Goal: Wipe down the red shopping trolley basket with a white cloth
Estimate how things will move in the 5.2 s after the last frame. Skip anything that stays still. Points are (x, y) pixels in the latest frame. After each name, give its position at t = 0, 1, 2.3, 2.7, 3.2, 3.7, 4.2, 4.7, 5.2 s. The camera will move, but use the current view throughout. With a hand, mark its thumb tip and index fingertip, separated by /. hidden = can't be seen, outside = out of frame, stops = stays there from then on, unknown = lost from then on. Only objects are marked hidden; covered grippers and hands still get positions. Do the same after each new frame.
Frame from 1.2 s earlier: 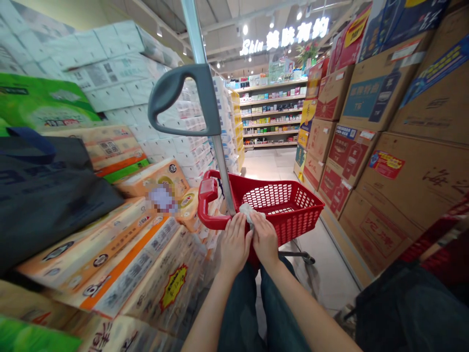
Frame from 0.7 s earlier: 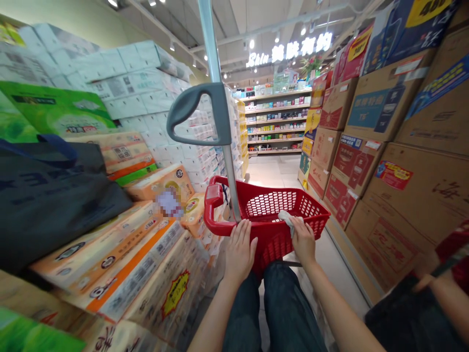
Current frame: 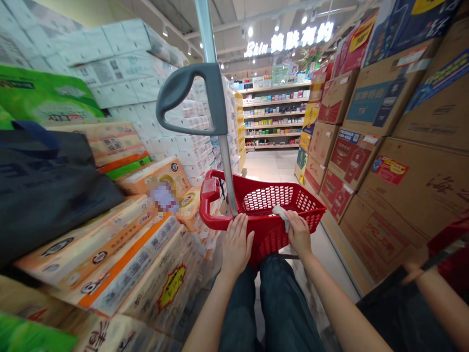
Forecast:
red shopping trolley: (262, 213) (264, 208) (256, 209) (256, 211) (256, 209) (255, 213) (254, 211) stops
white cloth: (281, 214) (285, 213) (270, 218) (308, 227) (269, 219) (312, 226) (268, 221) (307, 223) (275, 221)
left hand: (251, 231)/(249, 216) (245, 225)/(246, 210) (273, 234)/(268, 216) (265, 234)/(266, 218) (264, 235)/(265, 218) stops
right hand: (291, 223)/(283, 212) (295, 220)/(287, 210) (281, 232)/(275, 218) (317, 238)/(309, 223) (281, 234)/(273, 219) (323, 238)/(315, 222) (278, 234)/(270, 220) (315, 233)/(308, 219) (287, 233)/(277, 220)

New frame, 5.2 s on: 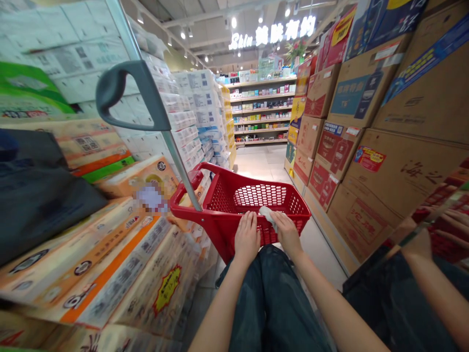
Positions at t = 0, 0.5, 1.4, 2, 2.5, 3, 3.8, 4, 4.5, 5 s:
white cloth: (267, 214) (289, 214) (293, 214) (279, 216) (258, 217) (298, 218) (291, 216) (297, 216) (263, 216) (274, 217)
right hand: (280, 225)/(270, 213) (296, 224)/(290, 211) (300, 224)/(294, 212) (290, 222)/(282, 214) (266, 219)/(261, 214) (303, 220)/(296, 213) (300, 224)/(291, 213) (305, 223)/(298, 212) (275, 224)/(265, 213) (280, 221)/(273, 215)

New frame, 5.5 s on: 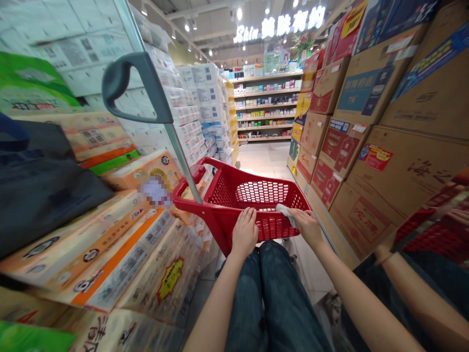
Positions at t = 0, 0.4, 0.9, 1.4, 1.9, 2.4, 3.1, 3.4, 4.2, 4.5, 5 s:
red shopping trolley: (246, 200) (247, 201) (245, 200) (245, 199) (245, 201) (245, 201) (246, 201) (246, 199) (251, 190) stops
white cloth: (286, 212) (286, 214) (284, 213) (261, 210) (301, 214) (256, 211) (263, 210) (261, 208) (267, 198) stops
left hand: (253, 224)/(257, 211) (254, 224)/(258, 210) (253, 225)/(257, 210) (254, 225)/(257, 210) (254, 225)/(257, 210) (253, 225)/(256, 210) (255, 224)/(257, 209) (255, 219)/(258, 206) (260, 208)/(261, 196) stops
right hand: (295, 217)/(287, 210) (290, 218)/(285, 210) (293, 220)/(285, 209) (271, 219)/(265, 209) (308, 220)/(300, 209) (265, 220)/(258, 209) (273, 219)/(266, 207) (271, 214)/(263, 204) (275, 204)/(269, 194) (277, 203)/(269, 194) (280, 202)/(273, 194)

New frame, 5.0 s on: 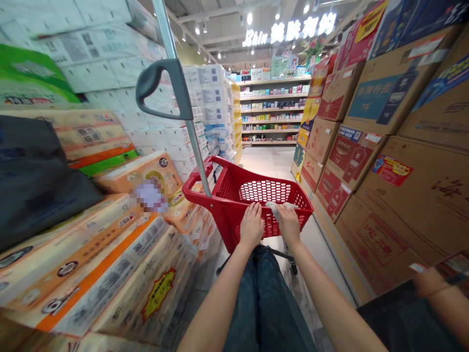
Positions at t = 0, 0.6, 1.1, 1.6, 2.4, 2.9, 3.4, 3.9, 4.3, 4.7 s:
white cloth: (273, 208) (304, 212) (266, 209) (289, 210) (273, 214) (261, 218) (307, 223) (261, 219) (306, 225) (262, 218)
left hand: (261, 218)/(262, 205) (261, 219)/(262, 205) (261, 220)/(262, 206) (261, 219)/(262, 206) (261, 220)/(262, 206) (257, 226)/(260, 211) stops
right hand: (283, 215)/(276, 205) (310, 216)/(303, 207) (276, 217)/(268, 205) (296, 216)/(289, 205) unknown

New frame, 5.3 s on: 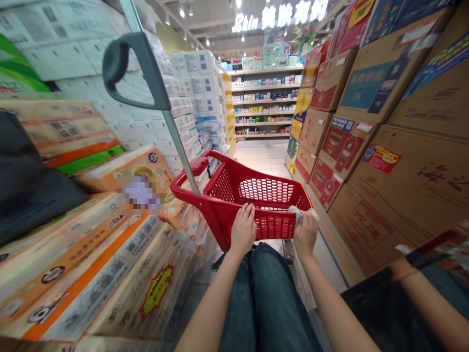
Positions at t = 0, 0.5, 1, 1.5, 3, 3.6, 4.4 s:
white cloth: (296, 214) (276, 214) (275, 212) (299, 217) (291, 190) (294, 185) (273, 218)
right hand: (300, 220)/(296, 210) (283, 221)/(275, 209) (276, 219)/(271, 207) (305, 224)/(298, 211) (304, 185)/(305, 175) (301, 174)/(301, 165) (277, 210)/(275, 203)

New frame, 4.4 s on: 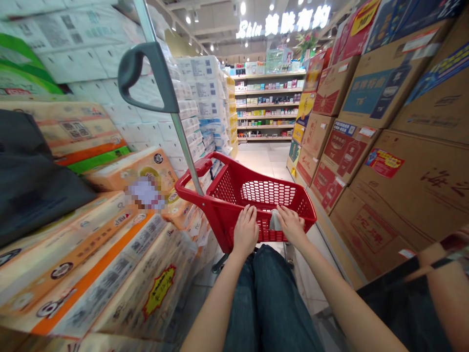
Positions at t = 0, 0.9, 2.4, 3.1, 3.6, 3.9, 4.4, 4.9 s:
white cloth: (276, 220) (304, 223) (276, 220) (258, 218) (304, 222) (269, 218) (303, 223) (300, 220)
left hand: (254, 223)/(257, 208) (254, 224)/(258, 208) (252, 224)/(256, 209) (252, 223)/(256, 208) (253, 223)/(257, 208) (253, 223)/(257, 208) (252, 222)/(257, 207) (254, 208)/(257, 195)
right hand: (280, 212)/(278, 205) (310, 223)/(305, 214) (283, 220)/(277, 212) (261, 215)/(256, 208) (310, 223)/(304, 215) (272, 215)/(269, 210) (308, 223)/(302, 215) (308, 218)/(302, 212)

